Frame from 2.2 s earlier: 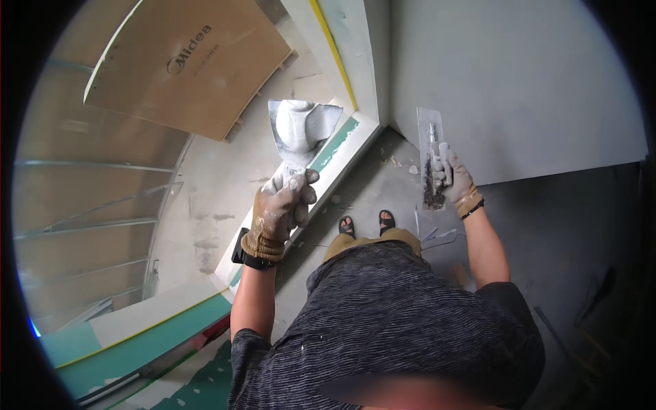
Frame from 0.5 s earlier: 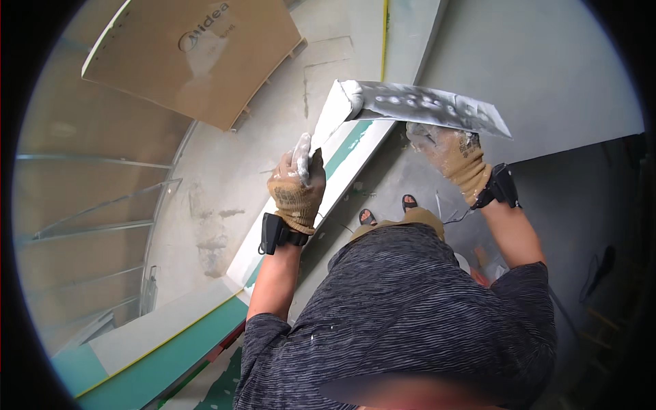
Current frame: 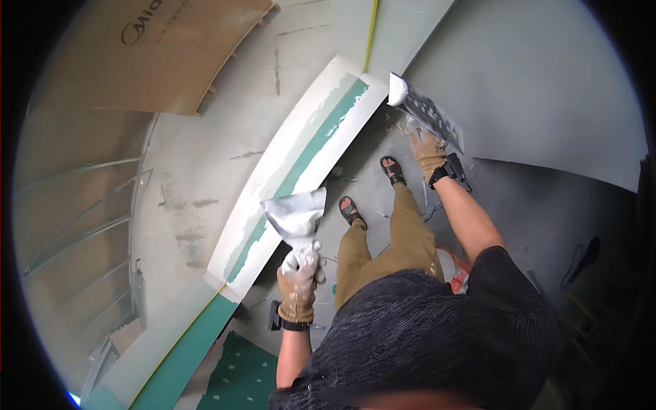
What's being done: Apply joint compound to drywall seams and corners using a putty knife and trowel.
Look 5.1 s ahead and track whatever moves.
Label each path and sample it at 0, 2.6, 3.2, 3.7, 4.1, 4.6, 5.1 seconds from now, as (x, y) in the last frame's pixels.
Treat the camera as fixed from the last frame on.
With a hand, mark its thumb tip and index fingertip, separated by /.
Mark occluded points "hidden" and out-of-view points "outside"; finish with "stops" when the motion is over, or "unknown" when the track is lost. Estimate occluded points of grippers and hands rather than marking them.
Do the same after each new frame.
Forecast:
wide metal putty knife: (296, 222) (308, 204) (327, 177) (357, 142) (342, 200) (354, 285) (362, 278)
rectangular steel finishing trowel: (425, 114) outside (455, 142) (431, 175) (397, 189) (431, 137) (454, 133)
left hand: (314, 253)/(319, 246) (325, 229)/(331, 224) (341, 215)/(347, 210) (371, 202)/(372, 198) (326, 245)/(320, 226) (359, 305)/(358, 305) (365, 301)/(365, 299)
right hand: (409, 123)/(415, 108) outside (452, 178)/(448, 170) (449, 227)/(435, 203) (413, 230)/(399, 203) (413, 149)/(413, 136) (442, 150)/(445, 141)

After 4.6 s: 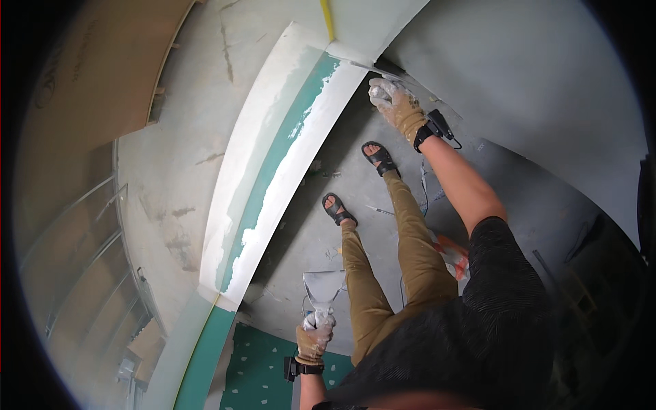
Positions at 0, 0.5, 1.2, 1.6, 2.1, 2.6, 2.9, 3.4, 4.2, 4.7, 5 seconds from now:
wide metal putty knife: (323, 291) (333, 282) (313, 287) (299, 286) (288, 289) (292, 284) (284, 284) (273, 283) (306, 295) (286, 310) (264, 304)
rectangular steel finishing trowel: (395, 78) (429, 70) (388, 72) (405, 16) outside (480, 44) (446, 33) hidden hidden (441, 250) (389, 138)
left hand: (330, 317)/(330, 317) (339, 312)/(340, 309) (323, 317)/(325, 314) (310, 319)/(313, 313) (302, 323)/(304, 318) (303, 323)/(305, 322) (298, 324)/(301, 316) (292, 322)/(297, 312) (303, 340)/(298, 333) (289, 350)/(286, 339) (281, 331)/(281, 328)
right hand: (374, 99)/(370, 82) (418, 95)/(419, 83) (372, 80)/(378, 69) (380, 37)/(384, 24) (400, 16)/outside (457, 83)/(460, 58) (418, 61)/(422, 47) outside unknown

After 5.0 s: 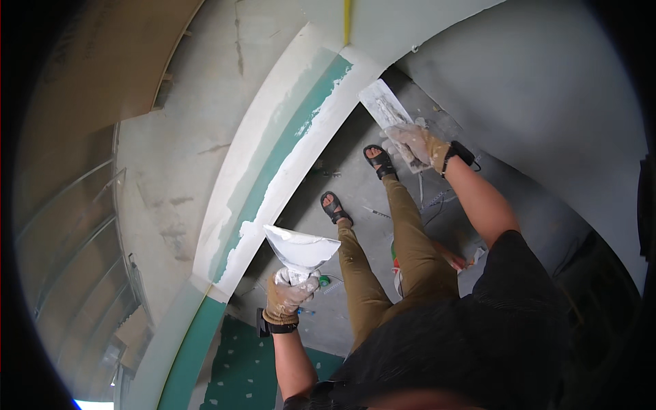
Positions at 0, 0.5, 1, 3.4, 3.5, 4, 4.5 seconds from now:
wide metal putty knife: (300, 254) (307, 259) (305, 256) (309, 217) (314, 220) (448, 325) (421, 294)
rectangular steel finishing trowel: (396, 125) (375, 66) (373, 59) hidden hidden (548, 251) (450, 166)
left hand: (316, 276)/(314, 275) (326, 273)/(325, 273) (322, 273)/(320, 271) (313, 271)/(318, 252) (315, 276)/(323, 252) (402, 365)/(397, 341) (369, 345)/(380, 313)
right hand: (391, 126)/(383, 132) (367, 79)/(371, 71) (358, 72)/(367, 64) unknown

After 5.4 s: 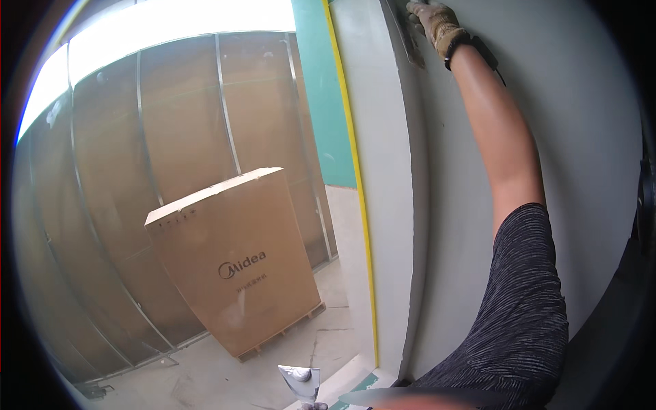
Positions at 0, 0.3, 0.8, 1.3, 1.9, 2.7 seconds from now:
wide metal putty knife: (302, 383) (306, 378) (295, 384) (286, 393) (300, 392) (311, 382)
rectangular steel finishing trowel: (406, 28) (410, 49) (424, 177) (410, 289) (397, 366) (371, 379)
left hand: (313, 406)/(326, 408) (311, 397)/(328, 401) (291, 400)/outside (279, 407)/outside (295, 399)/outside (299, 401)/outside
right hand: outside/(405, 6) (403, 13)/(403, 20) (437, 158)/(441, 149) (417, 283)/(424, 273) (404, 365)/(412, 357) (376, 372)/(368, 367)

